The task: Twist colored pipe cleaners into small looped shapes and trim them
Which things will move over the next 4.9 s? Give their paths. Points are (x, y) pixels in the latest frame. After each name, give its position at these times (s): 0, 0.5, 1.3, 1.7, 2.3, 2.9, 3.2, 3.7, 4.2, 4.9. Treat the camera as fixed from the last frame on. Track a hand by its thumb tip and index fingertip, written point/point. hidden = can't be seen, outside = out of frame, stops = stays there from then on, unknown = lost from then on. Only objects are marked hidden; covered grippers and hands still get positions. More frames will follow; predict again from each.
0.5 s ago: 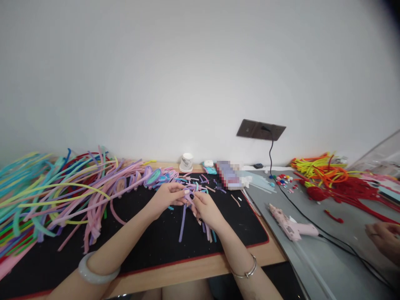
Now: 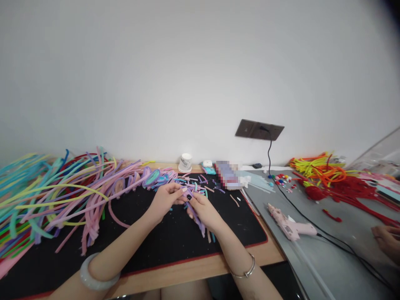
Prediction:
purple pipe cleaner bundle: (189, 197) (187, 195) (184, 202) (185, 204) (186, 204) (187, 204) (187, 204) (185, 198) (183, 198) (181, 202)
left hand: (189, 188)/(185, 191) (189, 190)/(184, 197) (186, 192)/(188, 191) (184, 198)/(187, 197) (185, 197)/(185, 199) (187, 203)/(191, 199) (189, 200)/(189, 201) (192, 194)/(199, 197) (190, 190)/(195, 199) (188, 189)/(190, 200)
right hand: (187, 196)/(186, 203) (187, 196)/(187, 205) (183, 203)/(184, 213) (187, 205)/(190, 215) (187, 206)/(191, 216) (187, 206)/(192, 216) (186, 207)/(191, 216) (184, 202)/(185, 212) (182, 206)/(181, 217) (183, 207)/(185, 208)

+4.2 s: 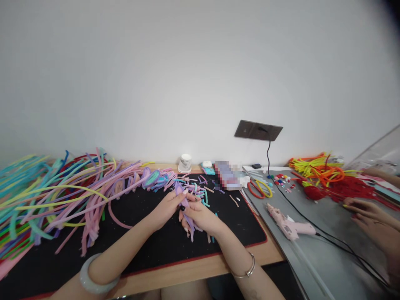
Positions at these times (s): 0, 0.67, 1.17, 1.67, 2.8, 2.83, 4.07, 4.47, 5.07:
left hand: (189, 191)/(195, 199) (187, 190)/(189, 201) (186, 190)/(188, 200) (186, 189)/(190, 200) (185, 188)/(183, 199) (185, 188)/(183, 199) (186, 188)/(186, 199) (186, 188)/(186, 200) (184, 185)/(185, 195)
right hand: (182, 207)/(181, 217) (183, 208)/(184, 209) (181, 210)/(185, 212) (181, 206)/(181, 204) (185, 204)/(182, 209) (184, 206)/(181, 209) (182, 205)/(185, 215) (182, 206)/(183, 215) (183, 204)/(187, 214)

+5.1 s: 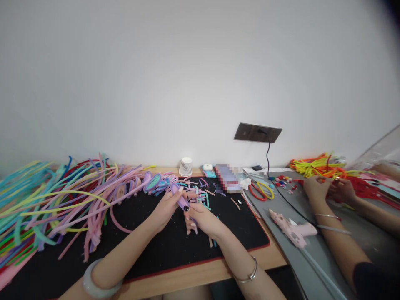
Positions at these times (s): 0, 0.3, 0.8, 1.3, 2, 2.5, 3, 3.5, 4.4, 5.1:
left hand: (185, 188)/(186, 198) (190, 195)/(187, 203) (188, 195)/(179, 212) (186, 195)/(181, 210) (190, 197)/(184, 203) (188, 197)/(184, 198) (187, 203)/(184, 202) (183, 195)/(181, 201) (188, 197)/(181, 207) (187, 198)/(182, 210)

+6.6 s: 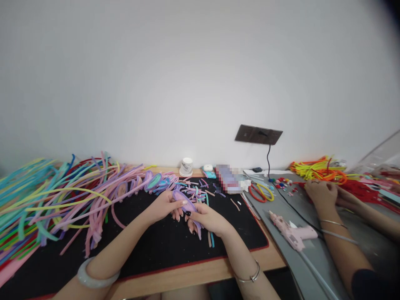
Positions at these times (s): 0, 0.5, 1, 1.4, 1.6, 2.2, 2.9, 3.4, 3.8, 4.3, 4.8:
purple pipe cleaner bundle: (186, 203) (185, 203) (185, 206) (183, 211) (184, 209) (182, 207) (184, 212) (184, 216) (184, 215) (185, 219) (181, 216)
left hand: (188, 201)/(182, 213) (191, 202)/(187, 204) (188, 197)/(184, 201) (183, 217)/(181, 220) (186, 219)/(181, 229) (188, 211)/(177, 221) (186, 220)/(177, 226) (185, 224)/(177, 230) (185, 225)/(176, 230) (191, 226)/(177, 233) (190, 218)/(177, 228)
right hand: (187, 215)/(186, 217) (186, 212)/(190, 221) (185, 213)/(190, 220) (195, 218)/(198, 222) (191, 216)/(194, 220) (187, 213)/(190, 216) (193, 216)/(194, 221) (192, 218)/(193, 223) (192, 217)/(195, 221) (194, 221)/(196, 230) (191, 218)/(193, 222)

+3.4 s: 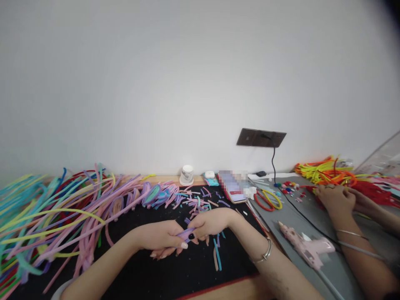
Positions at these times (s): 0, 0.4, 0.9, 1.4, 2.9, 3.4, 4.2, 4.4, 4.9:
purple pipe cleaner bundle: (186, 235) (186, 235) (187, 239) (183, 235) (172, 236) (171, 228) (184, 231) (170, 237) (189, 228)
left hand: (187, 246)/(178, 253) (187, 248)/(177, 254) (194, 248)/(178, 257) (193, 240)/(179, 252) (190, 224)/(180, 238) (184, 212)/(177, 227) (186, 231)/(179, 245) (189, 218)/(180, 232) (180, 231)/(182, 238)
right hand: (195, 237)/(196, 243) (195, 236)/(199, 241) (197, 241)/(200, 252) (194, 237)/(196, 242) (194, 227)/(192, 232) (187, 216)/(186, 217) (194, 228)/(198, 237) (192, 217)/(193, 223) (193, 233)/(189, 246)

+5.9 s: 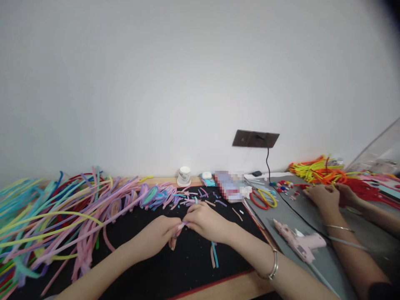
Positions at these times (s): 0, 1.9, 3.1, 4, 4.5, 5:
purple pipe cleaner bundle: (181, 227) (172, 225) (173, 224) (174, 230) stops
scissors with red and yellow handles: (259, 196) hidden (215, 232) (206, 235) (204, 232) hidden
left hand: (184, 223)/(177, 239) (180, 211)/(181, 219) (182, 210)/(182, 216) (187, 217)/(184, 226) stops

